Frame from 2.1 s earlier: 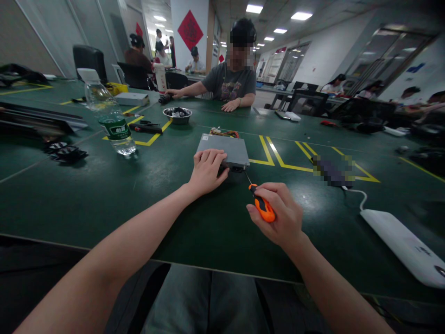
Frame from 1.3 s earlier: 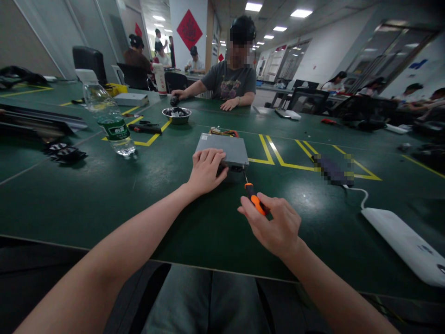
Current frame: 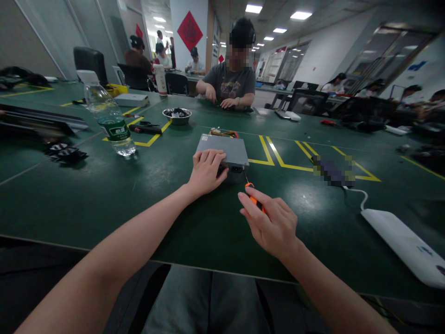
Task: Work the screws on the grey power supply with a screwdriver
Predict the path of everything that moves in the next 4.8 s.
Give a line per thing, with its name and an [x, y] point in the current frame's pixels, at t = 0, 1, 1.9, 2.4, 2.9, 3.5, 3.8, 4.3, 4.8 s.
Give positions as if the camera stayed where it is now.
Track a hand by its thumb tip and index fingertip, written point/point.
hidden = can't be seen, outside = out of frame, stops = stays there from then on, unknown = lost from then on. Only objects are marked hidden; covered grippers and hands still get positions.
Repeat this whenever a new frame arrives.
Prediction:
right hand: [245, 210]/[240, 197] [249, 206]/[252, 197] [250, 203]/[254, 198] [251, 201]/[256, 195] [250, 204]/[252, 197] [252, 204]/[253, 196] [250, 206]/[249, 195] [249, 204]/[250, 198] [249, 202]/[254, 196]

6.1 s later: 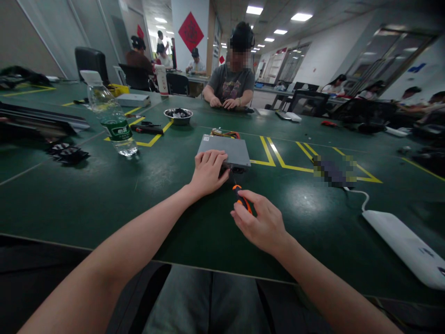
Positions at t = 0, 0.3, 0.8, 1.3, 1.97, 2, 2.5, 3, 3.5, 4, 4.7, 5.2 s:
orange and black screwdriver: [241, 196] [237, 199] [237, 199] [236, 199] [232, 200] [231, 200] [231, 199] [231, 199] [232, 199] [234, 197] [235, 199] [236, 199]
right hand: [237, 214]/[232, 207] [230, 220]/[225, 210] [231, 224]/[234, 205] [231, 226]/[230, 210] [229, 230]/[227, 213] [230, 229]/[225, 213] [229, 229]/[226, 211] [229, 229]/[224, 211] [230, 226]/[224, 214] [231, 221]/[226, 212] [227, 226]/[231, 215] [229, 224]/[232, 213]

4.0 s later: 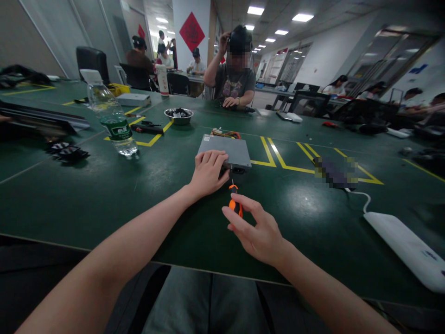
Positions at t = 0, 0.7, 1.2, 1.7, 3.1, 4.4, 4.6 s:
orange and black screwdriver: [234, 198] [236, 200] [237, 200] [238, 198] [245, 197] [261, 198] [260, 199]
right hand: [232, 223]/[226, 213] [227, 228]/[232, 217] [229, 226]/[232, 215] [234, 219]/[228, 213] [243, 208]/[241, 204] [259, 205]/[257, 206] [258, 208]/[257, 208]

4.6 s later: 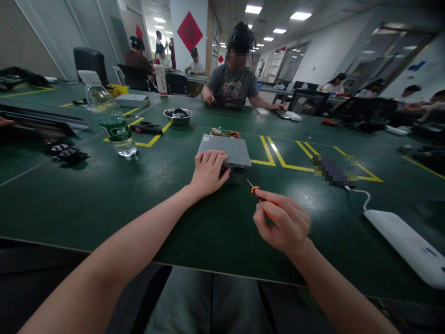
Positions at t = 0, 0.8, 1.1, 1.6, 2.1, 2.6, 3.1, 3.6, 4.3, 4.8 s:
right hand: [259, 207]/[257, 207] [258, 205]/[256, 197] [259, 204]/[261, 195] [262, 209]/[267, 202] [262, 210]/[270, 201] [265, 209]/[270, 198] [266, 208]/[271, 197] [266, 210]/[271, 198] [265, 214]/[263, 200] [263, 212]/[261, 200]

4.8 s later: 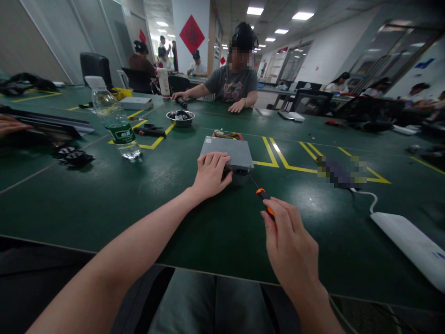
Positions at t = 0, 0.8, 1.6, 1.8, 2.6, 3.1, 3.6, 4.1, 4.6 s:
orange and black screwdriver: [266, 199] [264, 200] [269, 200] [265, 203] [264, 204] [253, 202] [250, 200] [249, 200] [247, 193]
right hand: [266, 215]/[264, 202] [265, 217]/[261, 199] [265, 211]/[270, 199] [263, 215]/[267, 202] [261, 216]/[263, 202] [256, 221]/[255, 204] [251, 215]/[250, 201] [249, 216]/[249, 199] [242, 211]/[241, 198]

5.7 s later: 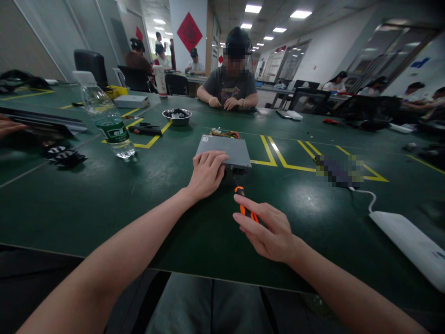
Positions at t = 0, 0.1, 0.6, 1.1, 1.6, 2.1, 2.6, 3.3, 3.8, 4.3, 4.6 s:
orange and black screwdriver: [243, 200] [243, 201] [238, 205] [238, 203] [236, 204] [234, 205] [242, 202] [247, 201] [247, 201] [248, 201] [243, 202]
right hand: [246, 227]/[236, 219] [242, 226]/[236, 222] [234, 236]/[237, 225] [234, 236]/[236, 223] [231, 237]/[232, 224] [233, 235]/[231, 223] [235, 225]/[234, 222] [242, 213]/[248, 209] [243, 211]/[247, 210] [244, 211]/[247, 208] [241, 218]/[238, 211]

